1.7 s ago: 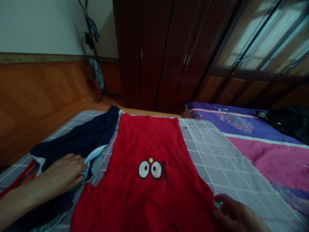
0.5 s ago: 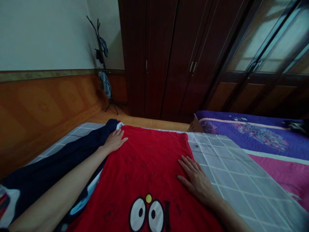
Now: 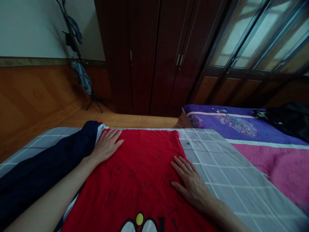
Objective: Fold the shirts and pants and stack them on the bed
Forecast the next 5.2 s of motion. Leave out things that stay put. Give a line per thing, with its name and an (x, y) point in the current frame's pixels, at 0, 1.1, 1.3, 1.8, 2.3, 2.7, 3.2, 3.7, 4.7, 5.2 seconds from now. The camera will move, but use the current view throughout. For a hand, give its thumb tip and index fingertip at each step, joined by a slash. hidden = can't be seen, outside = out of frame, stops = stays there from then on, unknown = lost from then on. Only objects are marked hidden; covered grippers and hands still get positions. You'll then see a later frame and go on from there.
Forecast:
red T-shirt with cartoon eyes: (140, 187) (141, 184) (141, 192) (141, 192) (141, 192) (137, 196) (137, 198) (137, 193) stops
left hand: (122, 142)/(120, 132) (124, 145)/(122, 136) (125, 145)/(123, 135) (124, 145)/(122, 135) (122, 145)/(120, 136) (121, 146)/(119, 136) (121, 146)/(120, 136) outside outside outside
right hand: (172, 183)/(170, 163) (146, 144)/(149, 134) (181, 139)/(183, 133) (215, 215)/(213, 192) outside outside outside outside outside outside

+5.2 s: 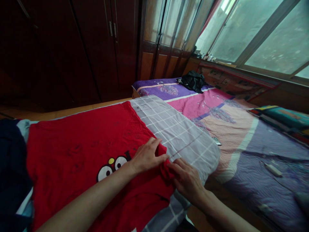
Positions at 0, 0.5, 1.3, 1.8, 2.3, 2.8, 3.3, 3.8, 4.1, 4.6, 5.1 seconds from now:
left hand: (167, 157)/(165, 144) (164, 137)/(165, 134) (171, 151)/(174, 143) (163, 141)/(156, 140) (158, 144)/(161, 142) (155, 139)/(161, 137) (153, 139)/(159, 140) (153, 143)/(157, 141) (156, 144)/(158, 140) (154, 147)/(159, 139) (155, 145)/(160, 136)
right hand: (177, 176)/(167, 169) (180, 159)/(178, 161) (182, 154)/(181, 157) (171, 176)/(163, 171) (179, 172)/(174, 171) (184, 166)/(180, 163) (178, 171)/(176, 175) (178, 182)/(172, 183) (177, 168)/(174, 166) (172, 172)/(165, 164) (169, 185)/(159, 175)

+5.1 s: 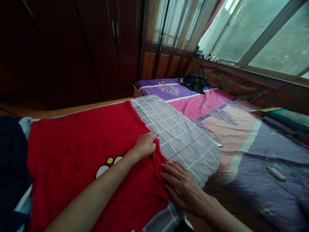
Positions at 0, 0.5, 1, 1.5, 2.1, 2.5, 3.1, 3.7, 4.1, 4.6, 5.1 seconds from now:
red T-shirt with cartoon eyes: (106, 155) (106, 154) (106, 154) (106, 155) (106, 155) (106, 155) (106, 155) (107, 156) (106, 157) (100, 163) (103, 161)
navy garment with white trim: (13, 161) (13, 161) (13, 161) (13, 161) (13, 161) (13, 161) outside outside stops
left hand: (154, 145)/(160, 136) (160, 150)/(160, 151) (167, 156)/(168, 144) (161, 145)/(156, 131) (67, 157)/(76, 137) outside outside outside outside outside outside
right hand: (167, 185)/(158, 176) (165, 180)/(162, 177) (167, 188)/(161, 174) (166, 184)/(164, 177) (133, 168)/(125, 150) (99, 225)/(79, 205) outside/(69, 218) outside/(68, 218) (90, 231)/(70, 217) (89, 231)/(69, 218) outside

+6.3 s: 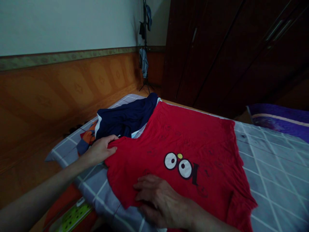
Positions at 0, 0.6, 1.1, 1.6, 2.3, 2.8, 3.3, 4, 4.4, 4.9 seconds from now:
left hand: (118, 148)/(121, 144) (124, 177)/(139, 166) (110, 176)/(127, 166) (109, 171)/(119, 170) (110, 175)/(119, 174) (137, 131)/(144, 125) (138, 119)/(138, 118) (166, 110)/(164, 106) (165, 108)/(164, 102) (150, 121)/(148, 121)
right hand: (142, 211)/(134, 208) (141, 223)/(130, 208) (145, 159)/(142, 157) (137, 143)/(139, 146) (143, 148)/(142, 148) (141, 157)/(135, 151) (142, 158)/(139, 152) (141, 160)/(140, 152) (143, 158)/(143, 154) (142, 159)/(144, 160)

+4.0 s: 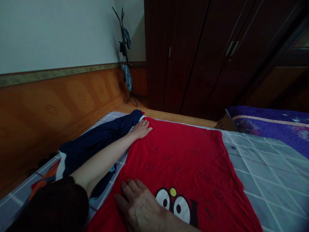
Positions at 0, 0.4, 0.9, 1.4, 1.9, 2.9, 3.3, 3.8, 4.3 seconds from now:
red T-shirt with cartoon eyes: (177, 174) (177, 174) (175, 179) (175, 187) (175, 187) (175, 187) (175, 187) (171, 191) (171, 202)
left hand: (151, 128)/(149, 123) (150, 126)/(148, 119) (133, 146)/(130, 146) (126, 165)/(129, 159) (124, 178)/(129, 161) outside outside outside outside
right hand: (119, 215)/(119, 200) (122, 212)/(122, 203) (120, 214)/(123, 214) (122, 214)/(122, 214) (122, 212)/(119, 209) (115, 207)/(109, 199) outside outside unknown

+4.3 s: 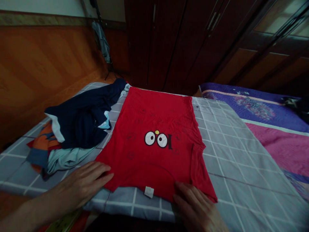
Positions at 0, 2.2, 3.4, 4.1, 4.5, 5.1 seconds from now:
red T-shirt with cartoon eyes: (157, 133) (158, 141) (158, 132) stops
left hand: (96, 178)/(114, 176) (111, 132)/(116, 135) (136, 99)/(132, 99) (133, 94)/(131, 95) (136, 96)/(128, 101) (136, 96)/(134, 94)
right hand: (190, 204)/(175, 197) (222, 165)/(218, 171) (191, 110)/(193, 110) stops

